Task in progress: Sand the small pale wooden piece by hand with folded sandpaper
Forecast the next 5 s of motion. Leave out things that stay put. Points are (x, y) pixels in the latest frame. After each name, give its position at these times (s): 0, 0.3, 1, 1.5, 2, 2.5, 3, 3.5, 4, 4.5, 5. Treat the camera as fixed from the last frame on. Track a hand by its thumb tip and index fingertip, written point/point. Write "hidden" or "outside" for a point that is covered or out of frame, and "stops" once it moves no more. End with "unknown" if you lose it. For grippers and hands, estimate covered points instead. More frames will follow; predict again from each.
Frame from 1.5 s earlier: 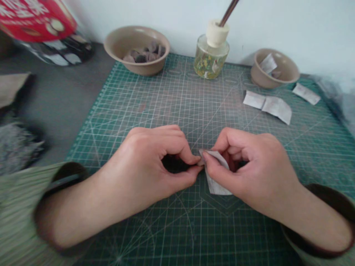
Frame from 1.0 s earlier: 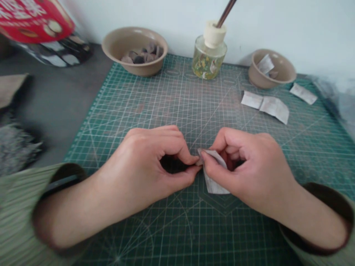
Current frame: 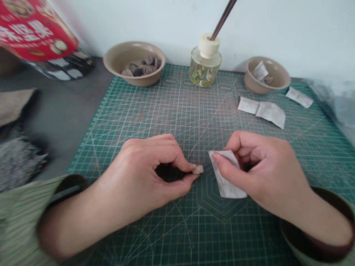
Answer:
folded gray sandpaper: (227, 175) (227, 178) (223, 186) (218, 186) (216, 185) (216, 185) stops
left hand: (193, 171)/(186, 181) (188, 173)/(194, 176) (189, 173)/(194, 177) (190, 172)/(193, 176) (192, 172)/(193, 176) (189, 172)/(191, 178) stops
right hand: (214, 161)/(232, 173) (212, 161)/(231, 171) (211, 167)/(226, 183) (208, 172)/(218, 185) (207, 169)/(221, 182) (207, 168)/(218, 182) (208, 168)/(218, 182) (209, 169)/(220, 181) (208, 169)/(219, 180) (208, 171)/(218, 181) (208, 172)/(220, 182)

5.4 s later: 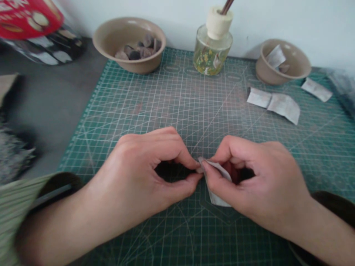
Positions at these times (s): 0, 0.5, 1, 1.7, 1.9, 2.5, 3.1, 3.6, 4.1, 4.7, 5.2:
small pale wooden piece: (200, 169) (201, 169) (204, 160) (208, 146) (206, 149) (198, 166) (196, 170) (197, 168) stops
folded gray sandpaper: (217, 183) (231, 171) (244, 136) (279, 136) (271, 141) (231, 171) (218, 185) (217, 185) (218, 189) (216, 184) (216, 180)
left hand: (193, 168)/(192, 178) (195, 170)/(195, 176) (182, 155)/(204, 159) (198, 144)/(212, 149) (206, 154)/(210, 149) (191, 166)/(194, 167) (187, 169)/(189, 173) (192, 168)/(193, 170) (192, 167)/(193, 170) (193, 168)/(193, 170) (189, 166)/(193, 170)
right hand: (210, 171)/(223, 181) (218, 154)/(235, 169) (235, 122)/(254, 132) (263, 113)/(305, 134) (240, 118)/(276, 133) (206, 157)/(234, 164) (202, 171)/(221, 182) (202, 168)/(218, 180) (203, 170)/(221, 183) (206, 169)/(223, 182) (204, 164)/(219, 176)

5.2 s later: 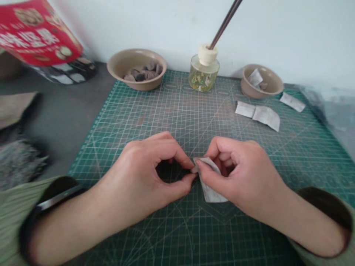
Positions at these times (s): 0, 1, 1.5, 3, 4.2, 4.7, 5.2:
folded gray sandpaper: (211, 180) (211, 180) (213, 179) (213, 183) (216, 189) (215, 186) (214, 182)
right hand: (200, 167)/(213, 176) (202, 167)/(213, 178) (201, 166)/(214, 176) (202, 168)/(213, 179) (203, 170)/(216, 184) (203, 168)/(214, 180) (205, 167)/(216, 179)

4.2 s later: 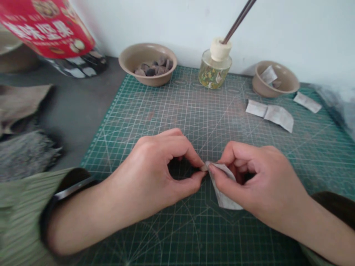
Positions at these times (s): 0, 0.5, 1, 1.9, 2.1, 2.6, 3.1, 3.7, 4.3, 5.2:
small pale wooden piece: (205, 168) (204, 168) (204, 166) (203, 167) (201, 168) (202, 167) (202, 167) (201, 165) (204, 166) (204, 155)
folded gray sandpaper: (225, 187) (223, 184) (222, 181) (224, 186) (221, 185) (222, 185) (222, 186) (218, 178) (238, 152) (234, 145)
left hand: (196, 168)/(197, 171) (196, 168)/(198, 171) (196, 168)/(198, 171) (194, 168)/(196, 171) (194, 168)/(196, 171) (194, 168)/(196, 171) (194, 167)/(197, 171) (193, 168)/(194, 170) (198, 167)/(202, 168) (189, 155)/(174, 171)
right hand: (211, 167)/(225, 182) (211, 165)/(223, 179) (213, 165)/(225, 178) (211, 169)/(225, 180) (211, 170)/(225, 180) (211, 169)/(224, 179) (209, 169)/(224, 179) (209, 166)/(223, 177) (221, 137)/(241, 148) (223, 132)/(239, 141)

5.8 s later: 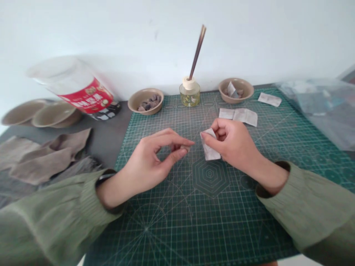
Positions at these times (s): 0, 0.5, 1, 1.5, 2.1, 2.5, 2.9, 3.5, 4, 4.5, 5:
small pale wooden piece: (186, 149) (191, 161) (192, 165) stops
folded gray sandpaper: (210, 145) (206, 154) (203, 166) (202, 169) (200, 170) (201, 170) (201, 170) (203, 172) (204, 173) (205, 173) (207, 171)
left hand: (185, 149)/(195, 148) (188, 161)/(189, 163) (186, 167)/(189, 167) stops
right hand: (198, 139)/(213, 141) (185, 149)/(209, 150) (192, 158)/(206, 162) (193, 161)/(204, 165) (193, 162)/(201, 166) (194, 162)/(202, 166) (193, 163)/(201, 166) (195, 164)/(203, 168) stops

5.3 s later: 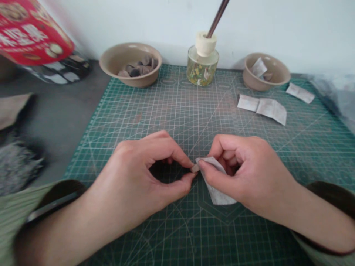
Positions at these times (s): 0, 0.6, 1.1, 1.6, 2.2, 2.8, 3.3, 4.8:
small pale wooden piece: (195, 168) (193, 169) (194, 169) (195, 168) (193, 169) (194, 167) (193, 168) (198, 140)
folded gray sandpaper: (217, 182) (217, 188) (218, 186) (218, 184) (216, 183) (214, 179) (213, 178) (227, 132)
left hand: (184, 170)/(191, 173) (184, 170)/(188, 173) (185, 169)/(188, 173) (185, 169)/(188, 172) (186, 170)/(188, 173) (186, 169)/(187, 173) (188, 169)/(189, 173) (204, 143)/(203, 137)
right hand: (201, 170)/(215, 177) (200, 170)/(214, 179) (200, 169)/(215, 177) (199, 169)/(215, 178) (201, 169)/(217, 177) (199, 169)/(216, 177) (200, 166)/(217, 174) (212, 116)/(229, 126)

